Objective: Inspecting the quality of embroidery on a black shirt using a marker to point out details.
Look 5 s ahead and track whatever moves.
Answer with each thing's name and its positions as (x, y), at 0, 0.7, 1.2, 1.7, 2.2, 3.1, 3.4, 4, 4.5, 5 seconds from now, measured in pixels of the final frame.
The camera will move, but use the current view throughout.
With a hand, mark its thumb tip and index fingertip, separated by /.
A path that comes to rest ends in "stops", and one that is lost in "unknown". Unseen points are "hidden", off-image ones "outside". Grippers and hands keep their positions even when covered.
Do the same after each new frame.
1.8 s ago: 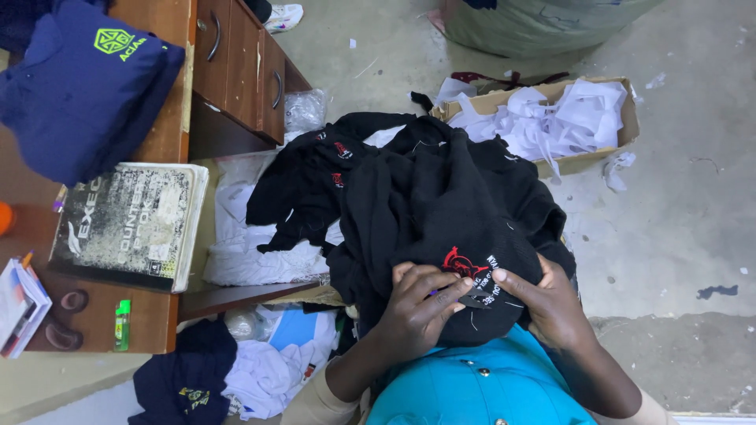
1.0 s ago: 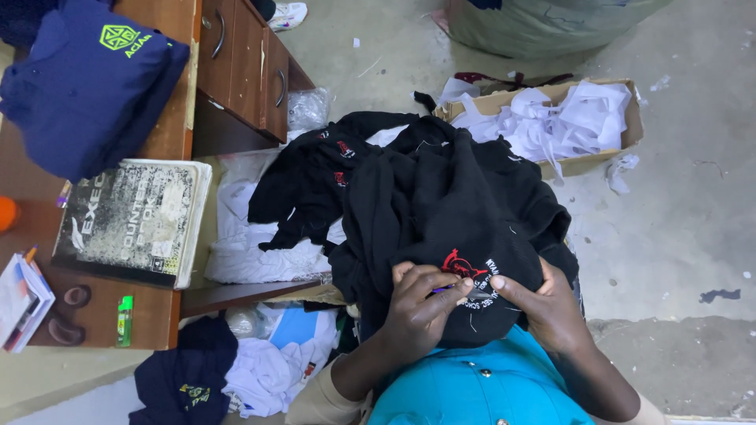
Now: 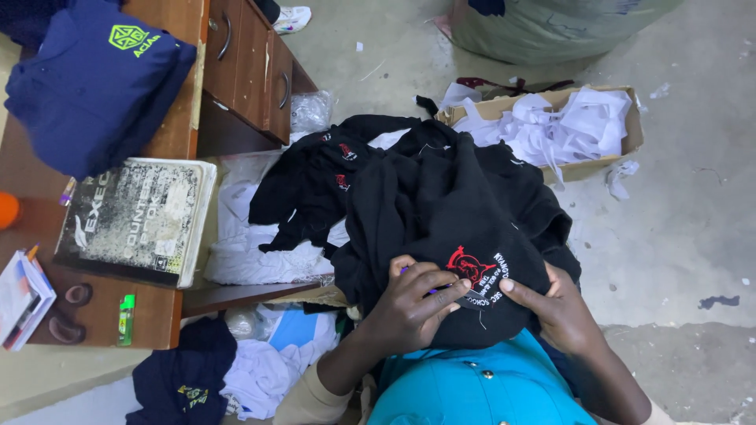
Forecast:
purple thread snips: (449, 292) (458, 293) (458, 291) (461, 292) (458, 291) (445, 311) (423, 254) (457, 292) (464, 293) (463, 292)
left hand: (455, 306)/(469, 287) (460, 297)/(470, 288) (458, 300)/(469, 287) (459, 303)/(471, 289) (457, 299)/(467, 285) (474, 352)/(473, 305) (436, 257)/(437, 228) (464, 304)/(453, 255) (467, 301)/(461, 268) (467, 298)/(461, 266)
right hand: (507, 287)/(500, 273) (505, 289)/(495, 272) (504, 290)/(497, 267) (504, 290)/(497, 267) (501, 290)/(495, 268) (520, 265)/(502, 240) (514, 275)/(492, 258) (497, 278)/(478, 271) (499, 280)/(484, 272) (502, 279)/(485, 269)

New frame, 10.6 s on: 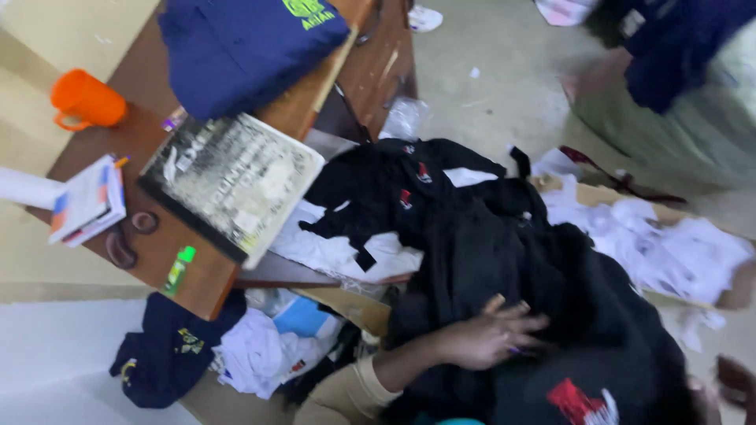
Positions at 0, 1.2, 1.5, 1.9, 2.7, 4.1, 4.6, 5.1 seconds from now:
black shirt with red and white embroidery: (543, 325) (646, 362) hidden hidden hidden hidden hidden hidden
black shirt with red and white embroidery: hidden (549, 192) (615, 318) (630, 394) (539, 373) (559, 375) (565, 376) (564, 371)
purple thread snips: (515, 348) (484, 253) outside (585, 423) (490, 412) outside outside outside
left hand: (514, 341)/(537, 335) (493, 250)/(511, 218) outside (584, 419)/(630, 390) (479, 409)/(494, 382) outside outside outside
right hand: (669, 379)/(708, 360) (619, 354)/(600, 325) outside/(662, 380) outside outside/(564, 410) outside outside outside

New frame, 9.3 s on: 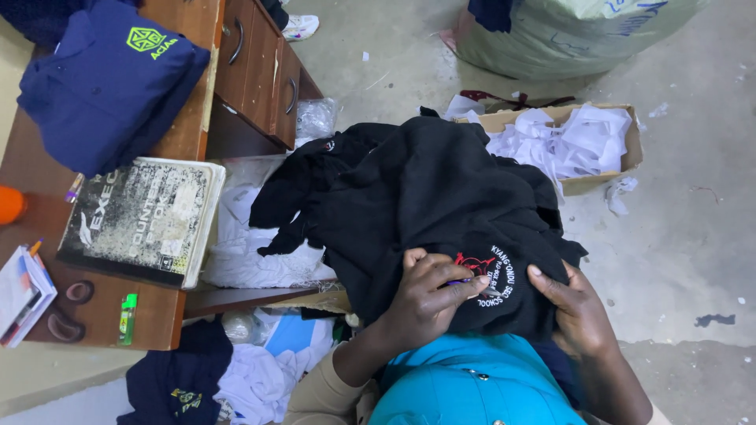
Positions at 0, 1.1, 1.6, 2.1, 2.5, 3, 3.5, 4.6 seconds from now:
purple thread snips: (465, 282) (455, 294) stops
left hand: (468, 294)/(487, 283) (465, 306)/(470, 285) (465, 304)/(470, 282) (466, 299)/(471, 276) (465, 305)/(473, 284) (459, 293)/(466, 275) (464, 291)/(471, 276) (465, 302)/(472, 281)
right hand: (532, 273)/(516, 254) (531, 276)/(514, 262) (530, 276)/(509, 261) (526, 276)/(507, 262) (528, 275)/(510, 259) (523, 282)/(503, 260) (525, 285)/(503, 264) (525, 283)/(505, 267)

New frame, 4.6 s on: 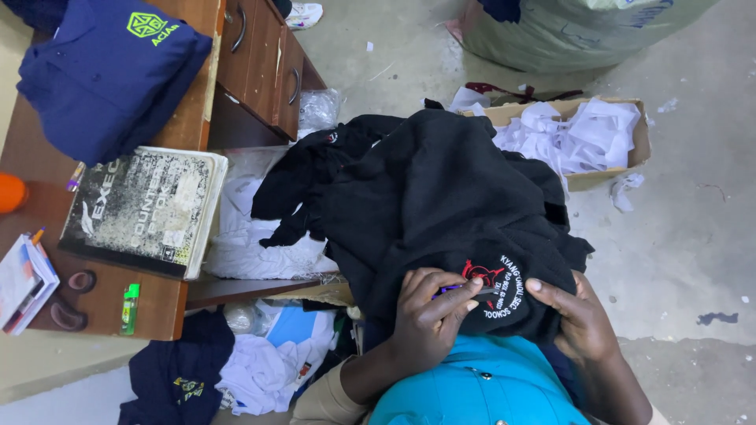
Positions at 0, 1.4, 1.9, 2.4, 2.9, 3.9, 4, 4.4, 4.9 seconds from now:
purple thread snips: (464, 289) (459, 293) (462, 293) (465, 293) (457, 293) (461, 285) (464, 285) (455, 291) (470, 311)
right hand: (533, 285)/(513, 268) (532, 287)/(513, 270) (533, 287)/(515, 269) (533, 289)/(516, 270) (532, 292)/(514, 272) (529, 297)/(516, 278) (528, 297)/(516, 276) (545, 288)/(526, 262) (560, 281)/(532, 262)

